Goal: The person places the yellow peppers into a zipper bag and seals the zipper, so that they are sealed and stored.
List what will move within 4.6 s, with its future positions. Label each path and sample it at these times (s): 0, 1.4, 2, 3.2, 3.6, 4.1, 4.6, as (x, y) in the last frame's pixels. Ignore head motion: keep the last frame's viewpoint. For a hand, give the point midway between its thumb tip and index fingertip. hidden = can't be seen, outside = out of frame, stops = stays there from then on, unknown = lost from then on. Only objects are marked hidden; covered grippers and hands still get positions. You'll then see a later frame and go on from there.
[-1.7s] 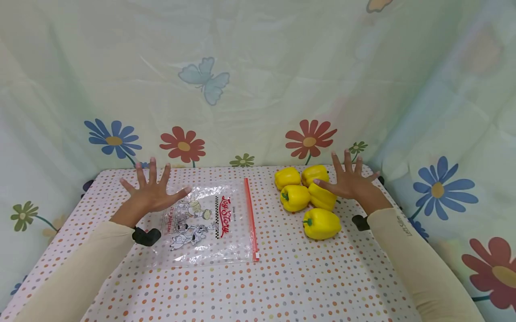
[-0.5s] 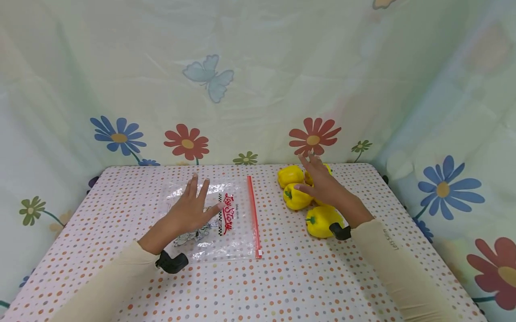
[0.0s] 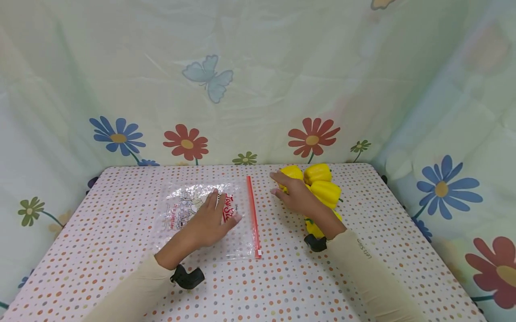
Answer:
clear zipper bag with red zip: (208, 219) (206, 220) (205, 219) (207, 207) (208, 205) (205, 203) (203, 203)
left hand: (243, 205) (263, 221) (261, 221) (251, 230) (244, 224) (240, 219) (229, 212)
right hand: (282, 184) (265, 212) (262, 208) stops

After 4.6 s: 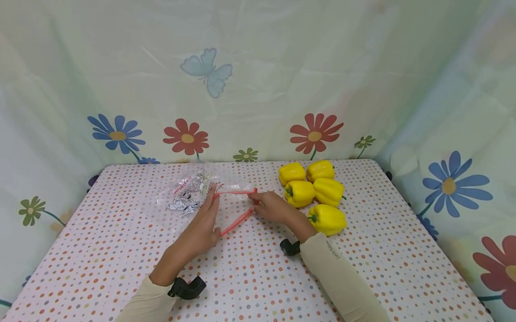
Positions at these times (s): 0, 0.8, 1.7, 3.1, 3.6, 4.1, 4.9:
clear zipper bag with red zip: (203, 201) (207, 198) (207, 195) (210, 195) (213, 197) stops
yellow bell pepper: (327, 219) (327, 219) (327, 219) (324, 221) (324, 218) (311, 206) (273, 196)
left hand: (230, 211) (225, 206) (219, 202) (218, 201) (221, 203) (223, 203) (226, 204)
right hand: (261, 203) (273, 197) (330, 201) (344, 216) (345, 214) (335, 204) (297, 194)

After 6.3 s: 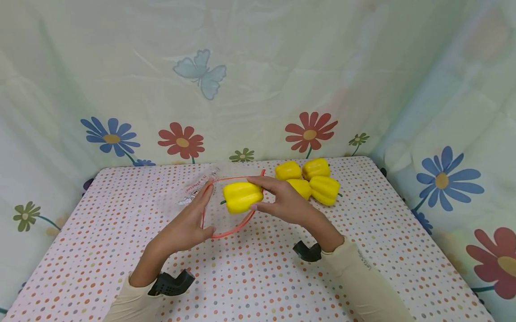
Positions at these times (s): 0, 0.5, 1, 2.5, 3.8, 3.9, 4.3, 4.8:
yellow bell pepper: (243, 197) (226, 201) (221, 196) (221, 191) (222, 192) (221, 192) (221, 192) hidden
right hand: (262, 194) (261, 193) (263, 189) (314, 184) (313, 185) (312, 185) (306, 185) (305, 187)

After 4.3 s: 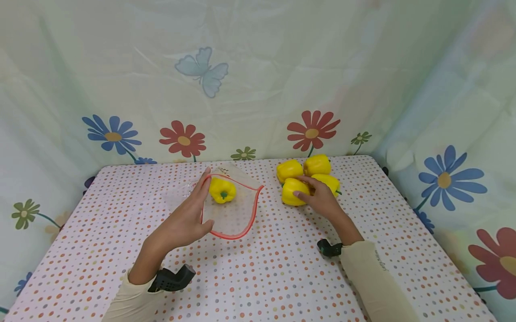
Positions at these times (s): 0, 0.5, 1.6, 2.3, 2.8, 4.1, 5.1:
yellow bell pepper: (295, 191) (294, 191) (291, 188) (287, 187) (280, 189) (248, 207) (224, 206)
right hand: (308, 184) (307, 186) (306, 183) (305, 183) (299, 185) (264, 200) (263, 196)

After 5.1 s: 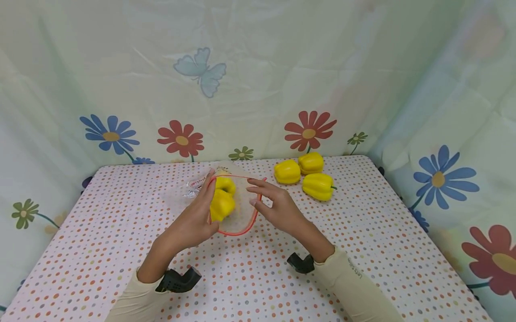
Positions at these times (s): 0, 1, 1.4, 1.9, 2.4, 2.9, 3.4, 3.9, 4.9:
yellow bell pepper: (222, 205) (213, 198) stops
right hand: (260, 195) (263, 195) (272, 194) (292, 189) (306, 183) (317, 175) (333, 171) (340, 170) (337, 176)

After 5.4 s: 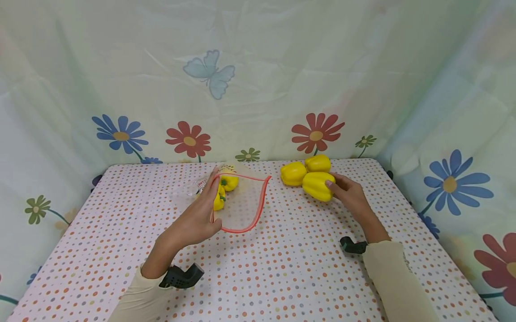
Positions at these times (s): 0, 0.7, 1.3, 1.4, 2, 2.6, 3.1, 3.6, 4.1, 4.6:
yellow bell pepper: (318, 186) (302, 177) (294, 179) (293, 180) (280, 194) (265, 203) (253, 204) (247, 204) (246, 203) (242, 202)
right hand: (341, 177) (324, 167) (316, 169) (315, 170) (301, 183) (284, 191) (272, 194) (265, 194) (261, 196) (255, 194)

